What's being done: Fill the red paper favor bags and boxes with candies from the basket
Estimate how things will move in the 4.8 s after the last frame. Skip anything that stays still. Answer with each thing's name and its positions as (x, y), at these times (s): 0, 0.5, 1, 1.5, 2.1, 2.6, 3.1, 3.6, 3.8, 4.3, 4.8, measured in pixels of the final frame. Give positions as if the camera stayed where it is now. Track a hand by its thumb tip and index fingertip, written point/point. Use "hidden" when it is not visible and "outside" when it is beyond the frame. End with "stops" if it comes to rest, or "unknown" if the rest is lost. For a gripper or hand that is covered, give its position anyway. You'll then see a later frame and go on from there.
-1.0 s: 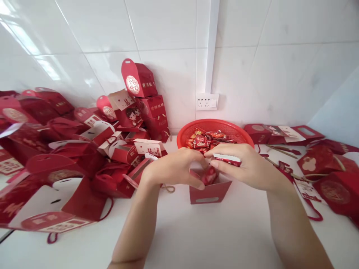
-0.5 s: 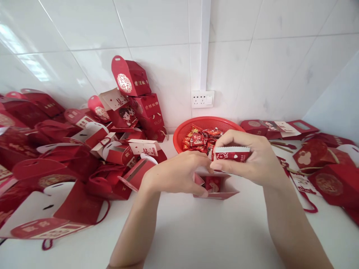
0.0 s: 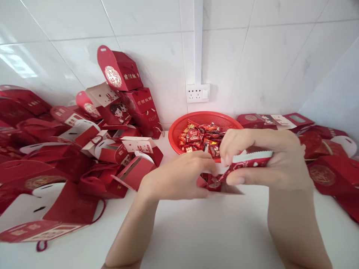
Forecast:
red paper favor bag with window: (213, 180) (215, 176) (209, 164) (210, 152) (210, 159) (209, 154) (214, 153) (187, 130) (193, 128) (217, 139) (198, 127)
red and white wrapped candy packets: (248, 161) (220, 152) hidden hidden hidden hidden hidden hidden hidden hidden hidden
right hand: (222, 178)/(232, 170) (207, 155)/(208, 155) (217, 141)/(213, 112) (217, 128)/(207, 119) (219, 123)/(214, 133) (219, 124)/(211, 128) (224, 114)/(220, 125) (263, 96)/(248, 100) (263, 97)/(249, 100) (230, 117)/(223, 109) (258, 105)/(246, 97)

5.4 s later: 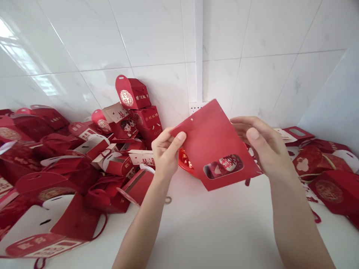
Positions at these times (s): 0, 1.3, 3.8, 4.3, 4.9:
red paper favor bag with window: (214, 146) (226, 171) hidden hidden hidden
red plastic candy basket: (196, 158) (196, 158) (196, 158) (196, 158) (203, 152)
left hand: (185, 133)/(183, 130) (202, 143)/(206, 142) unknown
right hand: (247, 127)/(232, 122) (230, 138)/(229, 142) (341, 121)/(332, 121) (293, 121)/(285, 123) (230, 136)/(229, 134)

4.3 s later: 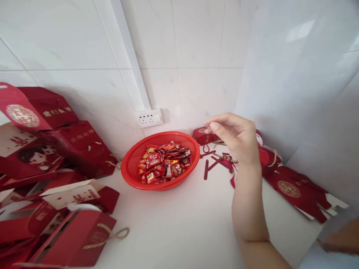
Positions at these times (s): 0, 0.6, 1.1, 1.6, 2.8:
red plastic candy basket: (160, 161) (163, 162) (159, 165) (146, 173) (149, 172)
right hand: (210, 124)/(207, 127) (182, 141)/(181, 140) (182, 152)/(184, 149) (166, 157)/(169, 155) (198, 156)/(200, 153)

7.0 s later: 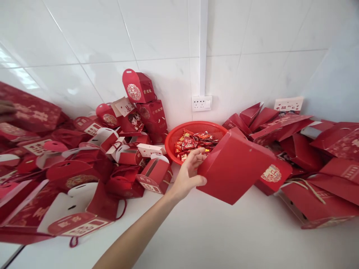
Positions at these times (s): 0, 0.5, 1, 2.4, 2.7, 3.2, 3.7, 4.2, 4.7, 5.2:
red paper favor bag with window: (234, 167) (223, 188) (222, 205) (220, 211) stops
handful of red wrapped candies: hidden hidden hidden hidden (202, 140) (205, 135) (218, 134) stops
left hand: (210, 179)/(206, 150) (213, 210)/(212, 187) (206, 193)/(209, 181) (206, 165)/(210, 153) (202, 147)/(205, 137) (212, 144)/(207, 129) (196, 154)/(203, 154) (199, 165)/(201, 162) (198, 150)/(194, 147) (204, 159)/(199, 158)

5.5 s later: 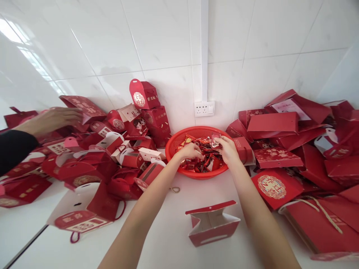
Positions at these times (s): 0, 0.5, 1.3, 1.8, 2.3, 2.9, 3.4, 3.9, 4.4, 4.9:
red paper favor bag with window: (213, 225) (213, 225) (213, 225) (213, 225) (213, 225) (213, 225) (213, 225) (209, 212) (203, 187) (204, 189)
handful of red wrapped candies: (217, 141) (211, 142) (212, 141) (214, 144) (218, 144) (217, 143) (214, 139) (223, 135) (221, 154) (208, 165)
left hand: (203, 159)/(201, 157) (200, 142)/(204, 132) (202, 142)/(201, 144) (206, 142)/(206, 139) (196, 170)/(193, 162) (199, 143)/(195, 144) (197, 144)/(193, 138) (197, 204)/(209, 200) (197, 187)/(203, 171) (193, 174)/(200, 163)
right hand: (213, 138)/(216, 140) (209, 140)/(214, 141) (210, 140)/(213, 139) (208, 142)/(210, 139) (211, 140)/(215, 138) (209, 140)/(210, 136) (208, 141)/(211, 137) (221, 134)/(227, 133) (217, 158)/(218, 153) (210, 168)/(206, 167)

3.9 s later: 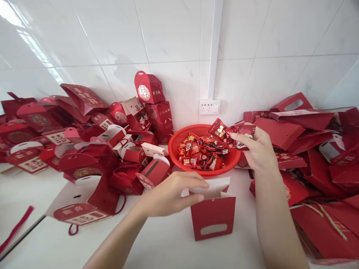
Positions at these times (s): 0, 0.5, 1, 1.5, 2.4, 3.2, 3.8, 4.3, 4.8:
red paper favor bag with window: (213, 211) (206, 186) (207, 188) (207, 191) (206, 189) (206, 193) stops
handful of red wrapped candies: (233, 134) (230, 154) (215, 165) (211, 168) (217, 158) (209, 175) (215, 168) (219, 162) (207, 177)
left hand: (204, 203)/(216, 200) (202, 186)/(208, 170) (199, 172)/(205, 161) (196, 170)/(200, 172) (198, 181)/(201, 169) (198, 184)/(203, 168) (198, 185)/(201, 168) (199, 185)/(202, 167) (199, 185)/(202, 171)
right hand: (230, 133)/(236, 132) (226, 158)/(227, 152) (216, 167)/(213, 166) (214, 169)/(209, 169) (205, 163)/(203, 156) (206, 174)/(200, 181) (206, 179)/(204, 192) (211, 153)/(211, 153) (204, 176)/(203, 185)

